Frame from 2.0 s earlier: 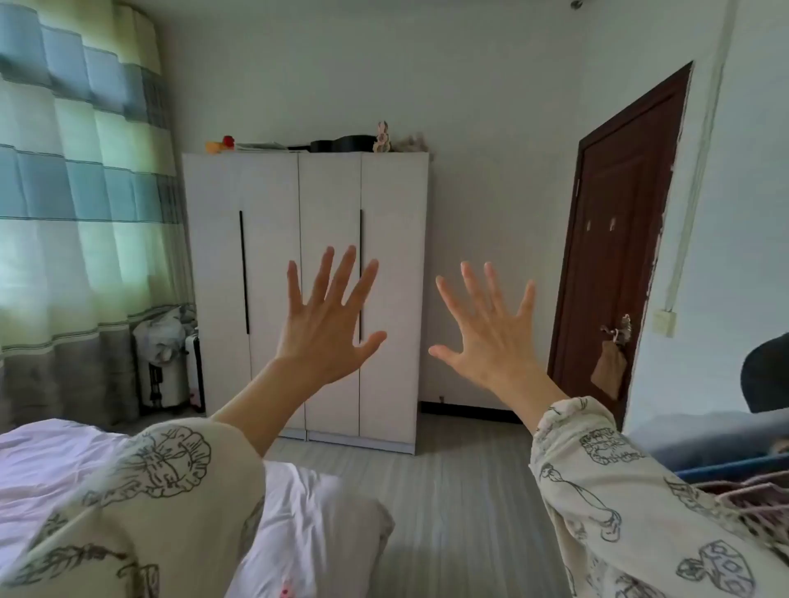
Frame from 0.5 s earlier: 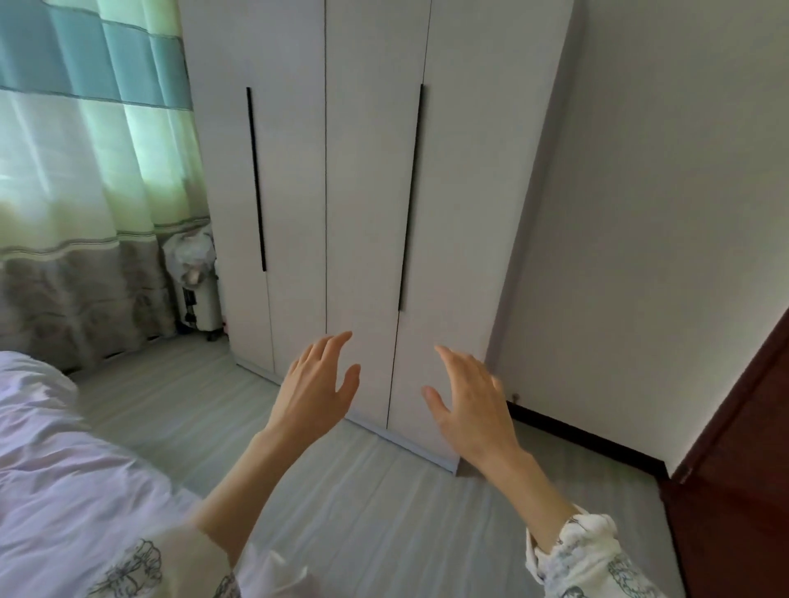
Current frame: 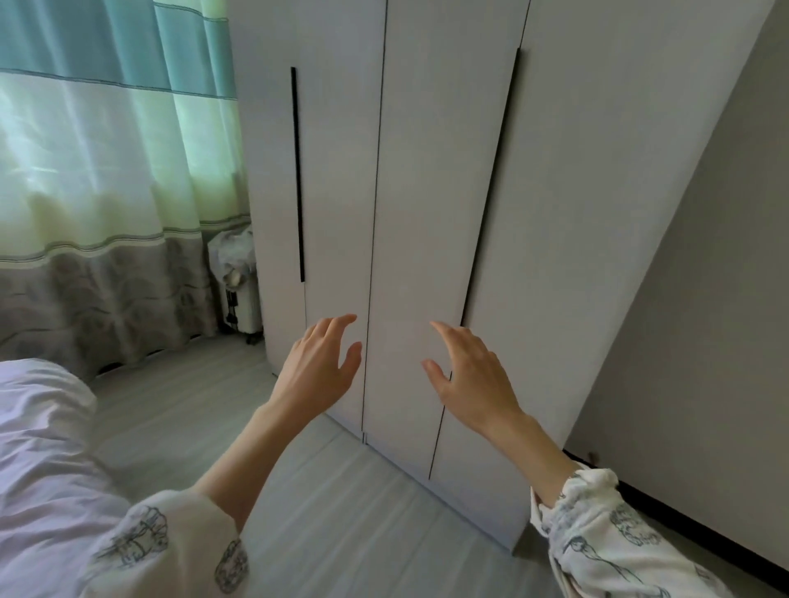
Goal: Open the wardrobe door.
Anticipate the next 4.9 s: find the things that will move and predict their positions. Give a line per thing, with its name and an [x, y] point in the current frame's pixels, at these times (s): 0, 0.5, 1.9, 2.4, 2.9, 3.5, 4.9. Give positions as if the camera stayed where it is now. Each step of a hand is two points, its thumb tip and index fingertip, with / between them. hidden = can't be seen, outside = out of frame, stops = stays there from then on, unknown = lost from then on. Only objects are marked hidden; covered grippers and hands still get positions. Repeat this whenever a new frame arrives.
wardrobe door with long black handle: [270, 175] [270, 175] [270, 175] [276, 158] [270, 164] [253, 170] [219, 156]
left hand: [359, 340]/[351, 311] [318, 252]/[308, 238] [279, 168]/[278, 162] [296, 169]/[299, 158] [275, 168]/[281, 158] [224, 168]/[231, 156] [168, 159]/[171, 154]
right hand: [425, 356]/[433, 317] [359, 253]/[361, 231] [301, 169]/[298, 155] [311, 171]/[309, 156] [289, 170]/[292, 163] [237, 165]/[236, 159] [187, 157]/[189, 161]

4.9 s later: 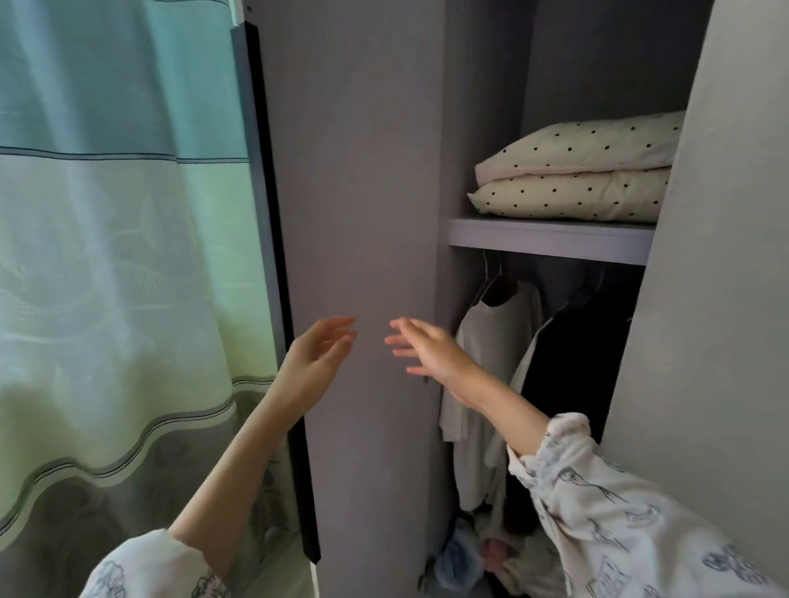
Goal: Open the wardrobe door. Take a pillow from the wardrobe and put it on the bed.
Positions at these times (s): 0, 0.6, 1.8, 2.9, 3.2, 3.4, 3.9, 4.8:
plain wardrobe door without handle: [718, 308] [718, 308] outside outside outside stops
cream polka-dot pillow: [592, 147] [592, 147] [592, 147] [592, 147] [592, 147] [592, 147] [592, 147] [686, 141]
left hand: [351, 335]/[357, 318] [616, 299]/[617, 277] [682, 391]/[728, 339] unknown
right hand: [400, 319]/[387, 322] [697, 295]/[697, 264] [748, 427]/[756, 367] unknown

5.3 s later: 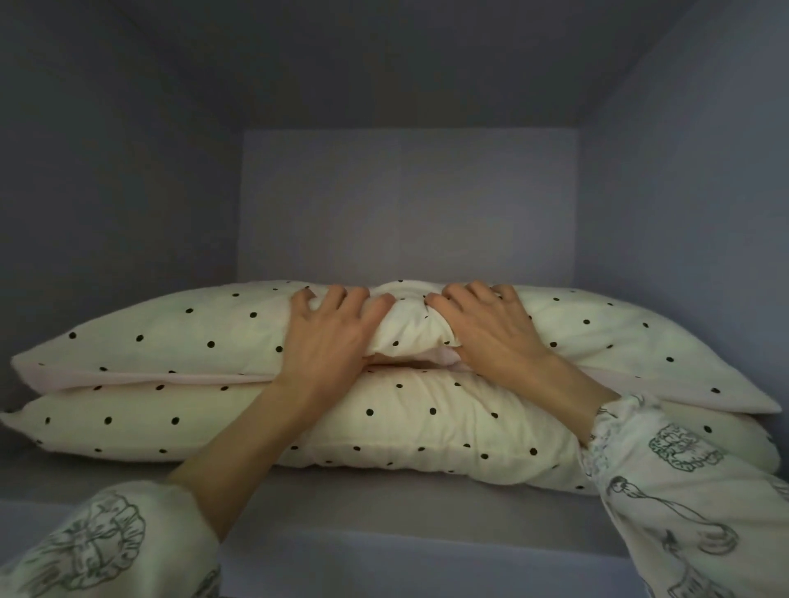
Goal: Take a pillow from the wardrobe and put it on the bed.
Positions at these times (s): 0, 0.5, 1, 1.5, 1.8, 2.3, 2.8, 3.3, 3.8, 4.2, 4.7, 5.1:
cream polka-dot pillow: [401, 327] [404, 276] [385, 262] [346, 555] [376, 566] [401, 541] [406, 524] [408, 540] [401, 554] outside outside outside
left hand: [383, 343]/[385, 295] [347, 291]/[375, 237] [264, 224]/[333, 159] outside/[256, 536] outside/[352, 572] outside [375, 386]/[397, 296] [376, 356]/[351, 279] [303, 409]/[269, 344] outside/[147, 547] [287, 529]/[279, 414] [330, 510]/[303, 409]
right hand: [444, 340]/[427, 300] [474, 243]/[442, 227] [556, 178]/[481, 131] outside/[511, 569] outside [424, 550]/[445, 428] [454, 489]/[471, 408] [449, 496]/[465, 415] [415, 502]/[413, 414] [374, 500]/[346, 409] [369, 475]/[380, 386] outside/[539, 520]

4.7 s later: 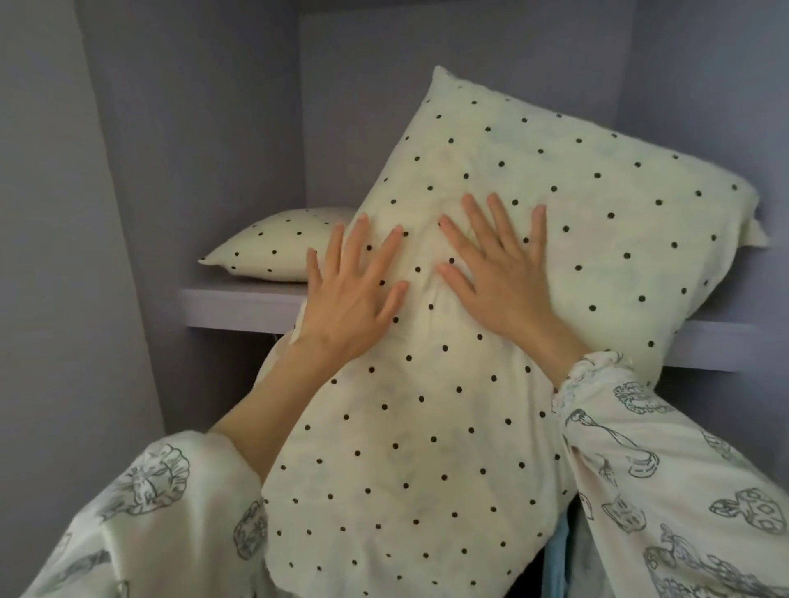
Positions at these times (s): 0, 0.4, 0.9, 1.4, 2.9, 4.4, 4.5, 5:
cream polka-dot pillow: [469, 345] [478, 335] [484, 341] [479, 484] hidden hidden hidden hidden
left hand: [404, 280]/[393, 226] [420, 282]/[401, 230] [418, 279]/[379, 216] [400, 396]/[352, 319] unknown
right hand: [443, 261]/[448, 215] [524, 325]/[538, 281] [568, 343]/[651, 306] [592, 438]/[676, 371] unknown

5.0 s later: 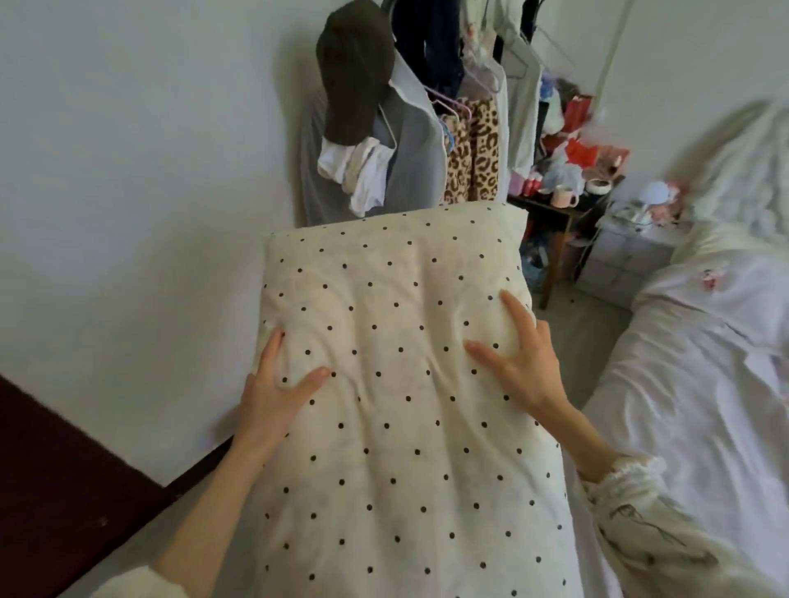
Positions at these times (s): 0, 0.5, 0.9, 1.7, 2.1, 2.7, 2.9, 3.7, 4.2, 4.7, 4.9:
cream polka-dot pillow: [404, 401] [460, 334] [551, 298] [638, 208] [669, 185] [731, 173] [748, 179] outside outside outside outside
left hand: [329, 365]/[278, 320] [412, 270]/[390, 236] [525, 230]/[504, 204] [621, 155]/[607, 141] [662, 134]/[651, 123] [732, 122]/[724, 111] [757, 127]/[755, 118] outside outside outside outside
right hand: [468, 338]/[504, 288] [520, 285]/[567, 256] [623, 255]/[669, 236] [700, 163]/[740, 151] [729, 145]/[769, 137] outside outside outside outside outside outside

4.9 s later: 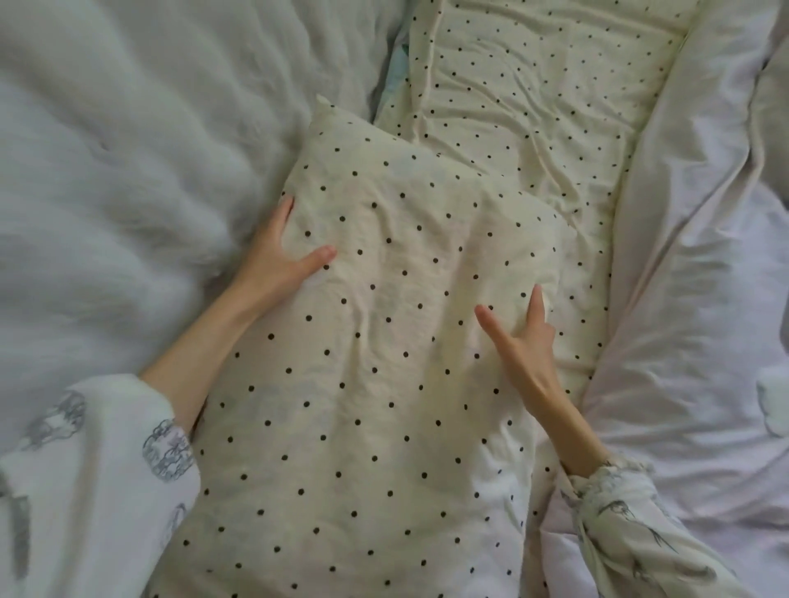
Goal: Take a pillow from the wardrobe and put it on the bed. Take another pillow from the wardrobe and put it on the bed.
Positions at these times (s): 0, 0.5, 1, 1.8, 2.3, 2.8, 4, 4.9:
cream polka-dot pillow: [382, 351] [375, 396] [371, 407] [366, 412] [366, 412] [366, 412] hidden hidden
left hand: [336, 245]/[291, 192] [276, 429]/[247, 382] [269, 466]/[224, 416] [332, 435]/[315, 383] [347, 491]/[343, 439] outside unknown
right hand: [476, 305]/[537, 281] [442, 445]/[492, 398] [434, 467]/[486, 425] [424, 429]/[458, 373] [418, 491]/[420, 442] outside unknown

